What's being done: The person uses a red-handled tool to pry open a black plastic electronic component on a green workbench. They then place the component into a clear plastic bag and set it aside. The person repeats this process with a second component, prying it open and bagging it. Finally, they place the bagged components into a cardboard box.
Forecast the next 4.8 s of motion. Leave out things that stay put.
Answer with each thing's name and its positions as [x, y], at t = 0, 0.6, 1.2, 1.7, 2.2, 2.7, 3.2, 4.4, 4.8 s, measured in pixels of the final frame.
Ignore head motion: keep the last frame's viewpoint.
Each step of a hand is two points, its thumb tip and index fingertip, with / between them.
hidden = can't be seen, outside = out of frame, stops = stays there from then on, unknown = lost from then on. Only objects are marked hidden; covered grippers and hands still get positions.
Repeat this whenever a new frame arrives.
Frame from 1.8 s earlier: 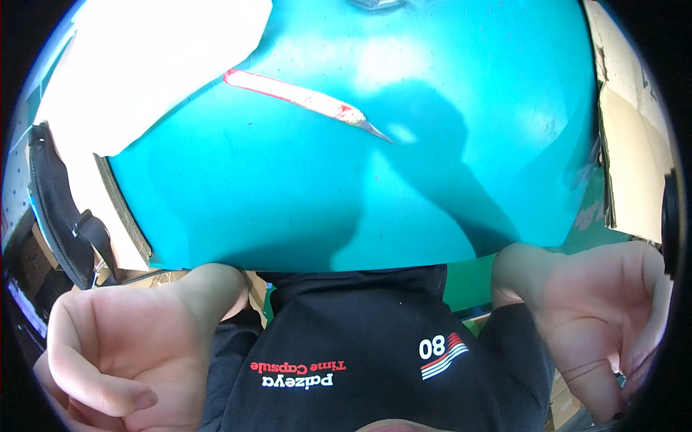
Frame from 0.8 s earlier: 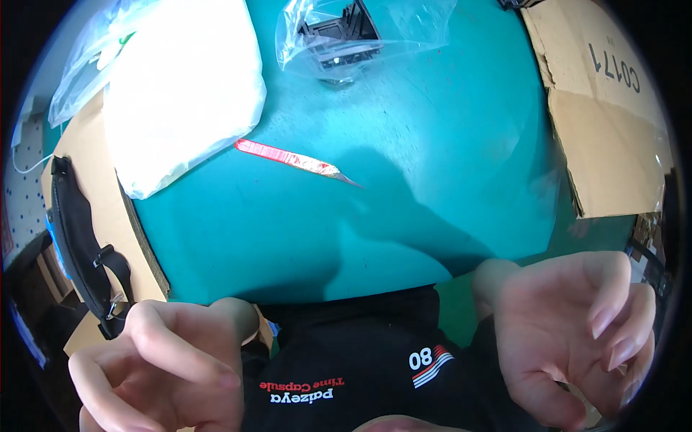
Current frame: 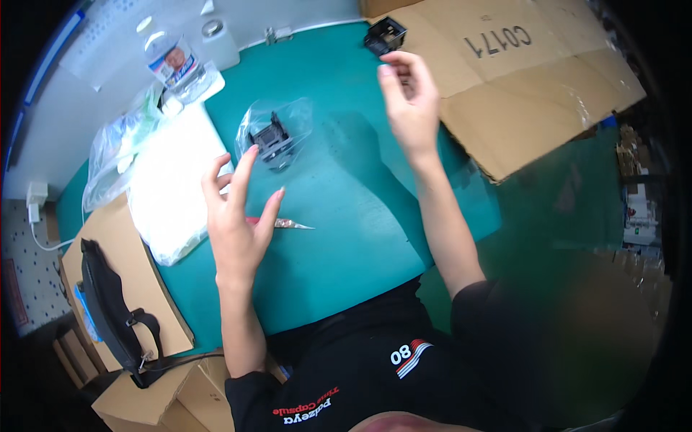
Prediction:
red-handled craft knife: [279, 222] [279, 222] [276, 195] [274, 166] [281, 181] [288, 188] [284, 187] [296, 198] [297, 199]
black plastic housing: [385, 37] [351, 56] [333, 125] [344, 160] [326, 172] stops
left hand: [267, 194]/[252, 156] [251, 162]/[244, 134] [274, 215]/[267, 216] [274, 176]/[276, 160] [283, 185]/[281, 177] [289, 193]/[287, 175] [287, 194]/[281, 179] [296, 206]/[293, 191] [294, 207]/[292, 195]
right hand: [383, 69]/[384, 63] [359, 61]/[367, 54] [335, 144]/[345, 131] [342, 162]/[374, 170] [356, 191]/[319, 137] [322, 196]/[321, 143] [382, 352]/[378, 342] [315, 206]/[313, 153] [317, 207]/[309, 151]

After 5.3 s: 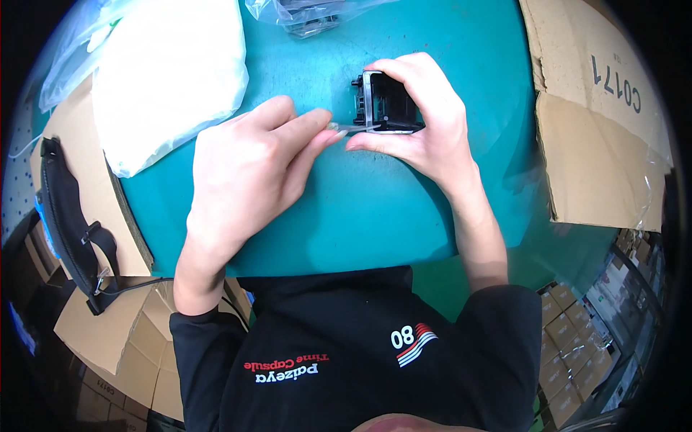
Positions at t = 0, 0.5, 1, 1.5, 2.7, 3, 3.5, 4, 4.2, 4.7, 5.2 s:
red-handled craft knife: [333, 127] [334, 128] [325, 131] [326, 129] [326, 89] [321, 69] [332, 77] [349, 111] [350, 112] [349, 114] [357, 124]
black plastic housing: [387, 102] [387, 102] [386, 102] [387, 102] [386, 101] [386, 100] [381, 121] [382, 154] stops
left hand: [324, 133]/[326, 116] [325, 133]/[325, 117] [316, 137]/[318, 120] [314, 136]/[316, 122] [325, 95]/[312, 92] [319, 76]/[305, 70] [323, 91]/[333, 68] [335, 120]/[356, 91] [333, 121]/[356, 92] [329, 124]/[351, 93] [330, 131]/[354, 101]
right hand: [348, 144]/[373, 70] [346, 142]/[373, 71] [346, 142]/[372, 72] [345, 142]/[374, 71] [345, 138]/[387, 70] [345, 139]/[387, 70] [382, 149]/[388, 64] [429, 170]/[377, 79] [430, 172]/[377, 80] [427, 176]/[375, 86] [425, 169]/[372, 87]

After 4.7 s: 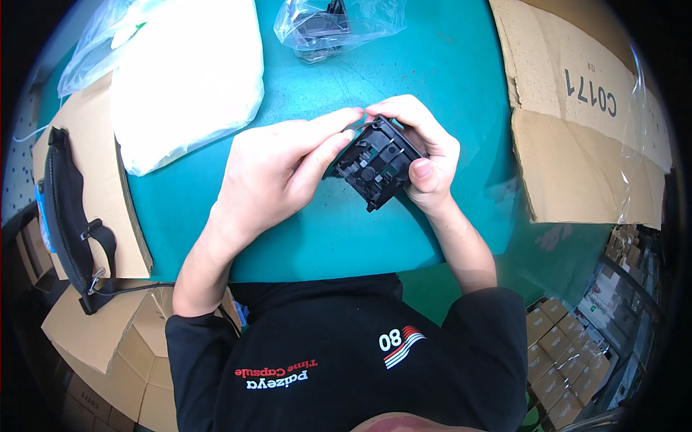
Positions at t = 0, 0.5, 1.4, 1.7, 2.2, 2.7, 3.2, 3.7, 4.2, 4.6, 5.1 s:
red-handled craft knife: [350, 129] [356, 137] [343, 162] [344, 163] [347, 166] [308, 164] [344, 146] [351, 152] [348, 153] [348, 156] [335, 178]
black plastic housing: [377, 162] [376, 161] [382, 158] [380, 158] [380, 157] [387, 150] [388, 131] [385, 134] [378, 139] [381, 142] [406, 126]
left hand: [333, 136]/[352, 110] [333, 143]/[355, 118] [331, 171]/[333, 152] [331, 174]/[334, 157] [334, 177]/[331, 164] [326, 159]/[328, 144] [339, 157]/[348, 124] [346, 161]/[349, 132] [348, 162]/[343, 139] [342, 161]/[342, 136] [348, 205]/[335, 164]
right hand: [416, 173]/[372, 105] [414, 168]/[369, 107] [354, 215]/[394, 131] [352, 215]/[389, 131] [351, 207]/[382, 132] [354, 194]/[387, 128] [449, 84]/[364, 85] [443, 86]/[359, 87] [428, 93]/[353, 97] [443, 100]/[357, 91] [395, 178]/[417, 71]

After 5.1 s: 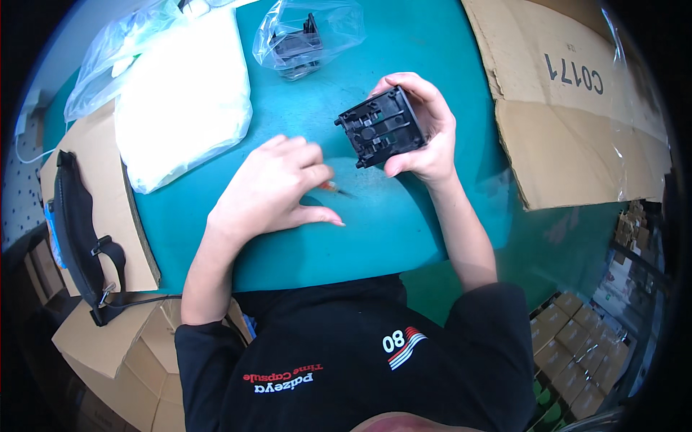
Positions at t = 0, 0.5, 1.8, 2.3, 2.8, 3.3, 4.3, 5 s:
red-handled craft knife: [324, 185] [309, 167] stops
black plastic housing: [381, 127] [353, 149] [363, 171] [369, 173] [368, 122] [377, 90] [388, 89] [388, 89]
left hand: [339, 209]/[323, 171] [344, 192]/[309, 114] [323, 188]/[339, 152] [328, 200]/[336, 163] [316, 152]/[296, 128] [303, 178]/[296, 173] [205, 109]/[203, 105] [314, 156]/[311, 120]
right hand: [376, 177]/[386, 74] [357, 200]/[388, 85] [358, 192]/[372, 130] [363, 202]/[383, 130] [374, 147]/[386, 88] [387, 115]/[399, 69] [399, 110]/[417, 86] [367, 115]/[353, 133]

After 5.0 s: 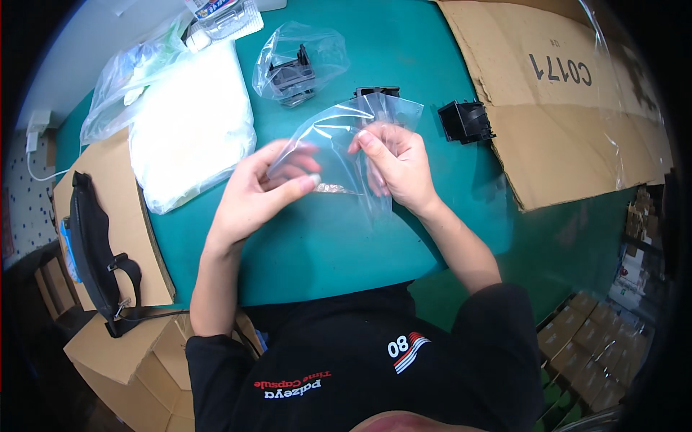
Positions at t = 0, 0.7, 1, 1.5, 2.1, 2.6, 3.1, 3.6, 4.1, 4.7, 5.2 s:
black plastic housing: [377, 105] [377, 105] [377, 105] [377, 105] [383, 112] [369, 169] [335, 164] [318, 140] [362, 122] [354, 144] [364, 132]
clear plastic bag: [348, 146] [321, 200] [331, 188] [335, 165] [425, 80] [357, 106] [349, 114] [321, 127] [362, 134] [357, 144] [368, 126]
left hand: [312, 177]/[309, 144] [332, 194]/[303, 184] [322, 181]/[303, 197] [301, 157]/[299, 143] [378, 135]/[377, 76] [355, 184]/[349, 146] [318, 185]/[319, 142] [339, 173]/[302, 129] [343, 181]/[346, 163] [315, 153]/[321, 134] [349, 173]/[353, 139]
right hand: [358, 136]/[348, 153] [328, 206]/[335, 180] [345, 170]/[346, 149] [357, 145]/[382, 158] [455, 79]/[448, 59] [386, 116]/[359, 100] [379, 130]/[370, 101] [339, 181]/[348, 152] [374, 123]/[385, 117] [401, 149]/[377, 126] [374, 137]/[377, 100]

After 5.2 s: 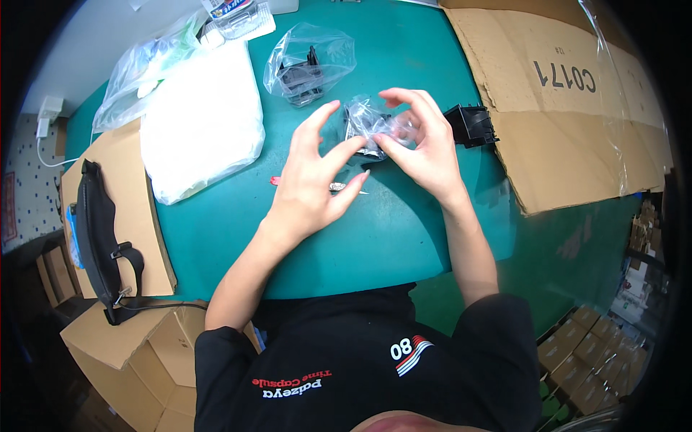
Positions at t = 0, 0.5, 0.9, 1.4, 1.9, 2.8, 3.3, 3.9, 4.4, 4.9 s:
red-handled craft knife: [331, 187] [331, 187] [331, 187] [331, 187] [331, 187] [331, 187] [331, 187] [315, 203] [314, 163] [319, 181]
black plastic housing: [370, 132] [368, 126] [382, 113] [384, 103] [384, 103] [339, 94] [321, 61] stops
black plastic housing in a clear bag: [302, 77] [302, 77] [309, 74] [328, 145] [325, 149] [309, 107] [281, 75] stops
black plastic housing: [471, 125] [471, 125] [471, 125] [471, 125] [471, 125] [419, 134] [377, 143] [380, 143] [360, 158] [358, 159]
clear plastic bag: [374, 126] [365, 118] [381, 105] [384, 96] [384, 96] [342, 89] [321, 57] stops
left hand: [355, 172]/[359, 139] [337, 149]/[339, 116] [299, 101]/[295, 91] [304, 159]/[301, 132] [329, 170]/[330, 145] [314, 121]/[317, 93] [312, 189]/[314, 167] [317, 205]/[312, 193] [305, 171]/[307, 158] [318, 188]/[309, 177]
right hand: [380, 138]/[384, 101] [361, 157]/[367, 129] [368, 137]/[381, 113] [337, 159]/[340, 139] [340, 158]/[344, 148] [421, 119]/[440, 77] [378, 131]/[359, 107] [369, 168]/[376, 118] [348, 188]/[345, 130] [340, 191]/[343, 126]

